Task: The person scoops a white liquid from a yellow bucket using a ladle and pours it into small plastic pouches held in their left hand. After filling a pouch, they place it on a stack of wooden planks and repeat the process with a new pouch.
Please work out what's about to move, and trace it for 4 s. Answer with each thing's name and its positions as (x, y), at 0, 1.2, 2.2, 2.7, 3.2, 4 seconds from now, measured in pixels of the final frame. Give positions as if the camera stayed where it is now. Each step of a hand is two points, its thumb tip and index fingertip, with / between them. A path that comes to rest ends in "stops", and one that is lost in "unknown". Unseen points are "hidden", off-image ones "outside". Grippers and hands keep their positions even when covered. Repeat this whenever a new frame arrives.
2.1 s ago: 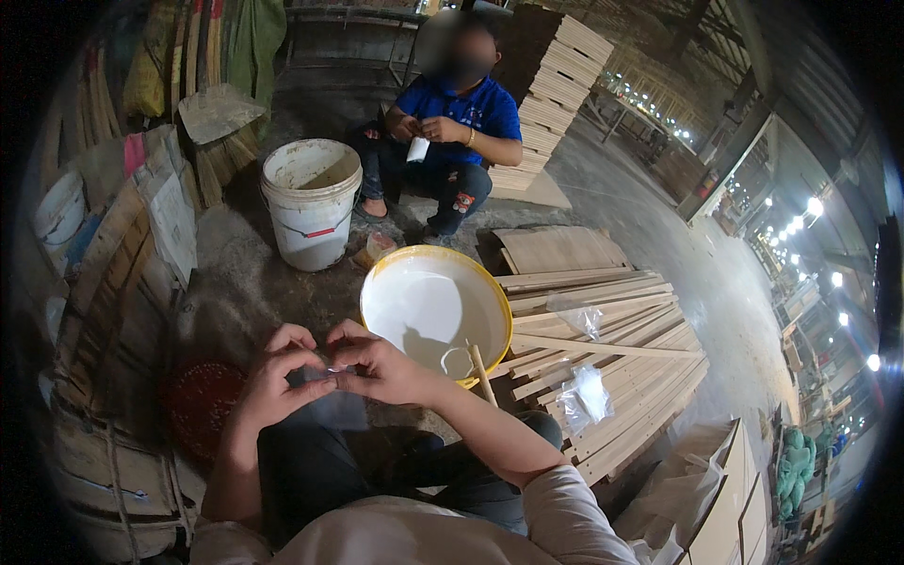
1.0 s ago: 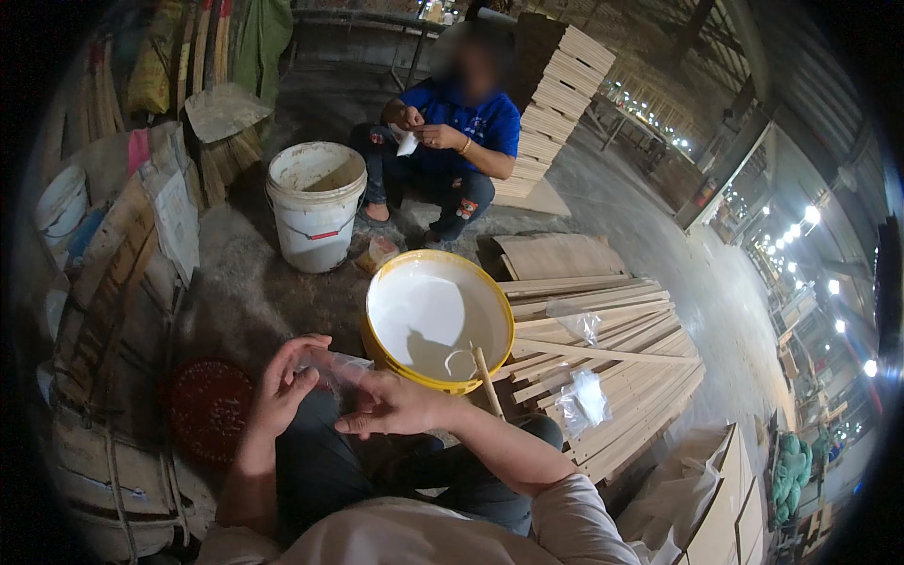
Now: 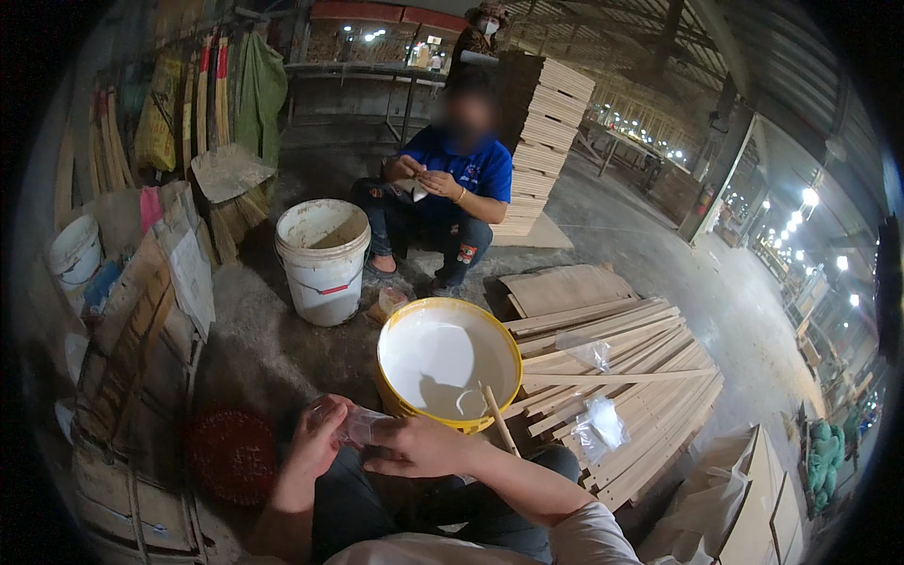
small clear plastic pouch: (359, 427) (336, 374) (330, 372) (330, 371) (328, 371) (323, 365)
ladle with wooden handle: (494, 411) (487, 369) (442, 382) (435, 371) (441, 371) (420, 386)
left hand: (338, 404)/(349, 405) (309, 357)/(327, 362) (300, 364)/(320, 356) stops
right hand: (377, 466)/(373, 441) (511, 413)/(510, 390) (484, 418)/(475, 414) (473, 407)/(465, 402) (468, 414)/(461, 406) (436, 437)/(432, 425)

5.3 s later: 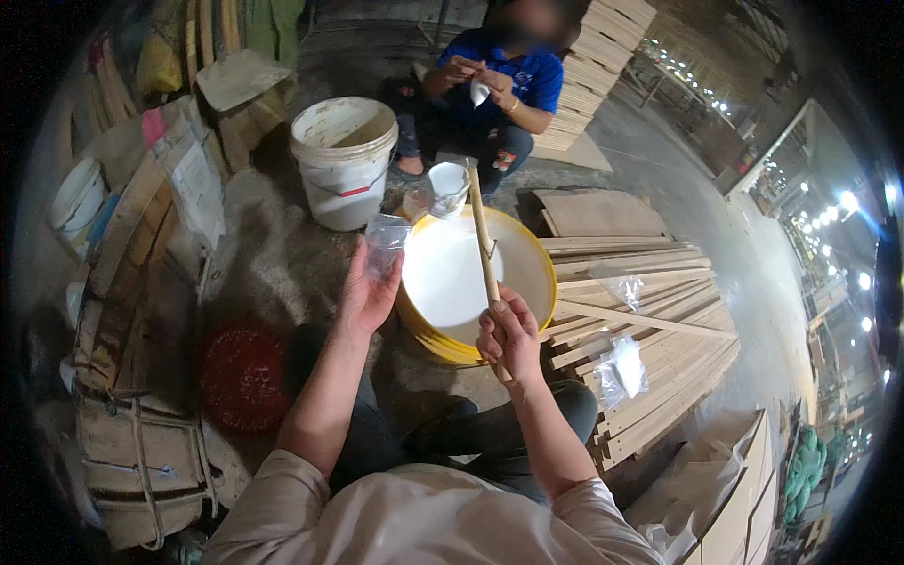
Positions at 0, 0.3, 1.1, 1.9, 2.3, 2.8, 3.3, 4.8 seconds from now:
small clear plastic pouch: (384, 244) (457, 241) (504, 237) (509, 241) stops
ladle with wooden handle: (482, 240) (548, 246) (577, 242) (581, 243) (583, 244) (577, 247) (578, 248) (589, 248)
left hand: (361, 240)/(381, 240) (434, 230)/(448, 234) (484, 226)/(497, 231) (489, 227)/(504, 232) (491, 227)/(509, 233) stops
right hand: (501, 302)/(494, 289) (558, 324)/(554, 303) (586, 346)/(588, 315) (589, 350)/(596, 318) (595, 352)/(601, 320) (590, 354)/(602, 323) (594, 353)/(605, 324) (598, 356)/(607, 323)

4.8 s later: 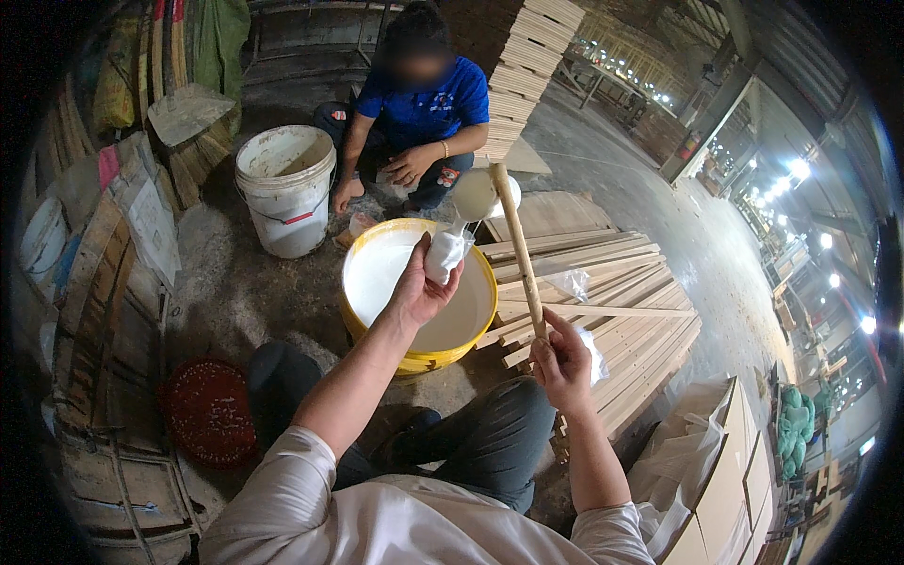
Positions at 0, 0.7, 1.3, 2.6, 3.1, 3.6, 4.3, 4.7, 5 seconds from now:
small clear plastic pouch: (446, 253) (449, 254) (444, 256) (430, 245) (359, 163) (351, 148) (336, 152) (344, 138) hidden
ladle with wooden handle: (517, 243) (523, 244) (515, 252) (504, 285) (473, 365) (478, 371) stops
left hand: (423, 234)/(447, 241) (426, 236)/(450, 243) (420, 235)/(444, 241) (405, 227)/(430, 229) (346, 155)/(364, 150) (344, 140)/(360, 135) (335, 144)/(354, 139) (334, 144)/(359, 140) (347, 180)/(371, 188)
right hand: (539, 344)/(544, 312) (544, 339)/(546, 310) (536, 342)/(535, 315) (527, 355)/(521, 340) (516, 436)/(519, 421) (511, 445)/(519, 419) (565, 358)/(576, 348) (579, 352)/(585, 358) (597, 339)/(599, 352)

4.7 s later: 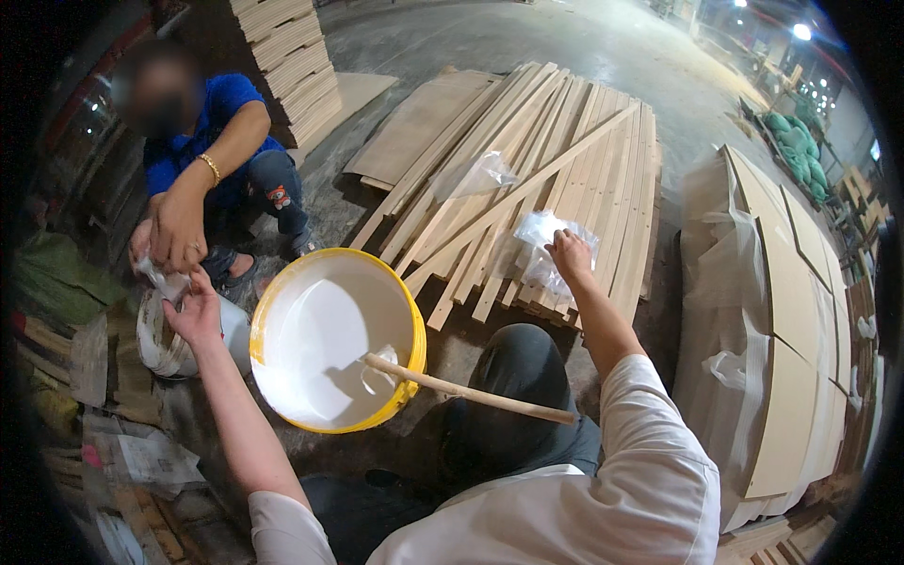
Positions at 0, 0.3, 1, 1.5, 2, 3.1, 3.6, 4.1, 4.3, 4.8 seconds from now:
small clear plastic pouch: (544, 233) (545, 235) (464, 242) (315, 339) (286, 435) (311, 429) (311, 452) (308, 457) (303, 440) (259, 458)
small clear plastic pouch: hidden (544, 234) (473, 197) (445, 270) (437, 276) (428, 282) (474, 256) (524, 228) (538, 226) hidden
left hand: (164, 294)/(176, 266) (190, 325)/(212, 306) (454, 255)/(469, 244) (314, 350)/(317, 348) (283, 440)/(280, 434) (309, 439)/(306, 433) (308, 453)/(307, 449) (298, 446)/(299, 447) (294, 427)/(292, 429) (256, 443)/(259, 451)
right hand: (546, 243)/(557, 243) (555, 218)/(567, 228) (492, 190)/(487, 193) (463, 235)/(465, 226) (434, 323)/(423, 308) (432, 307)/(432, 305) (442, 287)/(447, 284) (523, 208)/(521, 204) (535, 212)/(541, 191) (283, 468)/(266, 443)

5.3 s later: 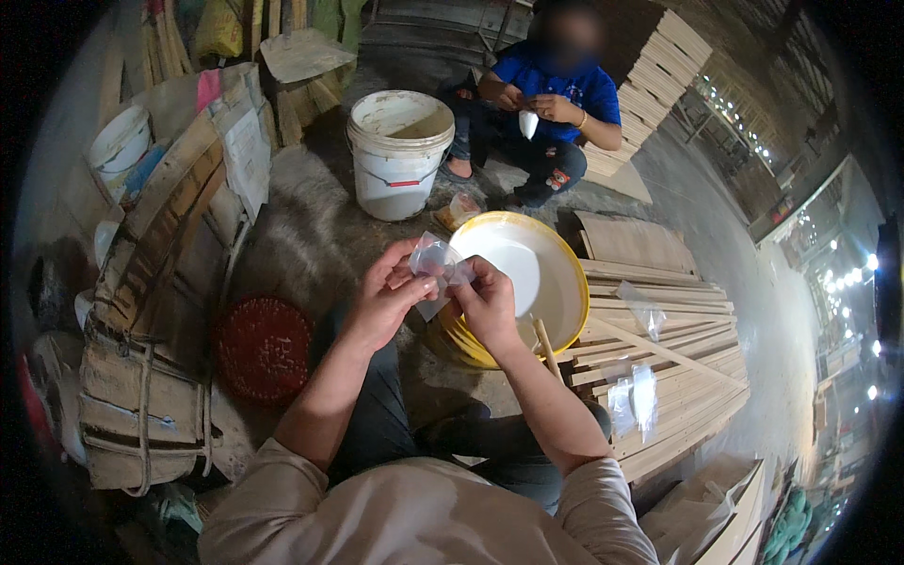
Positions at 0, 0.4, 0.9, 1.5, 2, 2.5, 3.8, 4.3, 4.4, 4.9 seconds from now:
small clear plastic pouch: (438, 268) (403, 274) (374, 270) (347, 237) (360, 274) (376, 232) (427, 296) (407, 297) (411, 304) (425, 310)
left hand: (427, 272)/(430, 250) (399, 266)/(392, 262) (366, 276)/(364, 273) (340, 254)/(333, 253) (341, 250)/(353, 257) (352, 266)/(356, 246) (356, 254)/(416, 258) (376, 269)/(405, 276) (378, 272)/(405, 279) (402, 274)/(426, 280)
right hand: (452, 279)/(450, 281) (426, 294)/(431, 273) (404, 271)/(405, 254) (388, 276)/(392, 259) (383, 264)/(392, 288) (394, 260)/(408, 226) (451, 327)/(417, 302) (427, 323)/(421, 311) (423, 351)/(419, 323) (436, 352)/(439, 320)

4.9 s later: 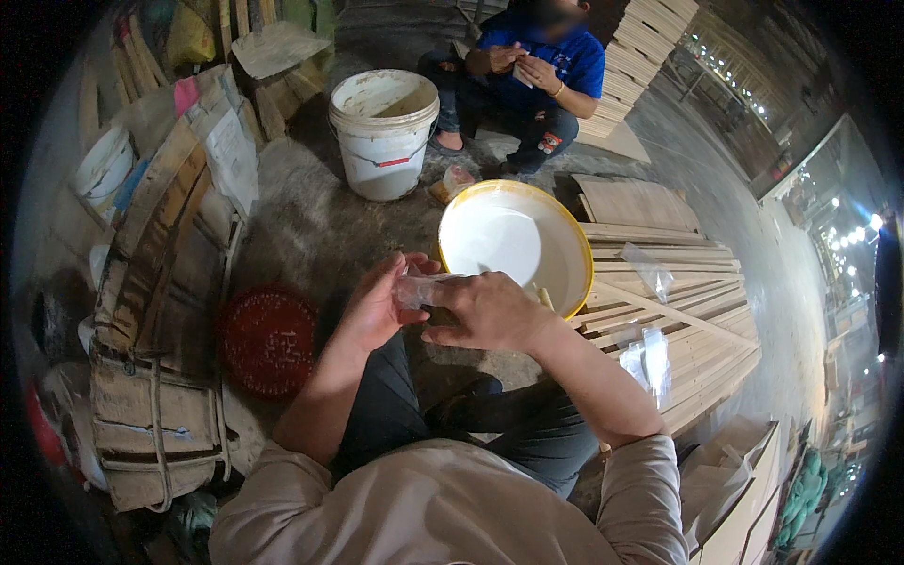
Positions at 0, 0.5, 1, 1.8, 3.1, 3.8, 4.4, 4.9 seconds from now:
ladle with wooden handle: (544, 298) (544, 298) (544, 298) (550, 278) (515, 280) (507, 237) (490, 277) (491, 267)
small clear plastic pouch: (421, 291) (434, 272) (440, 312) (399, 253) (385, 245) (381, 248) (384, 239) (382, 239)
left hand: (394, 255)/(420, 259) (398, 246)/(414, 250) (407, 255)/(427, 270) (370, 240)/(392, 240) (368, 245)/(382, 241) (367, 243)/(383, 237) (362, 239)/(383, 234) (358, 240)/(378, 234)
right hand: (435, 333)/(436, 299) (465, 286)/(453, 278) (586, 331)/(591, 312) (581, 334)/(575, 301) (531, 336)/(525, 321) (533, 293)/(524, 280) (495, 353)/(498, 326) (503, 345)/(498, 319)

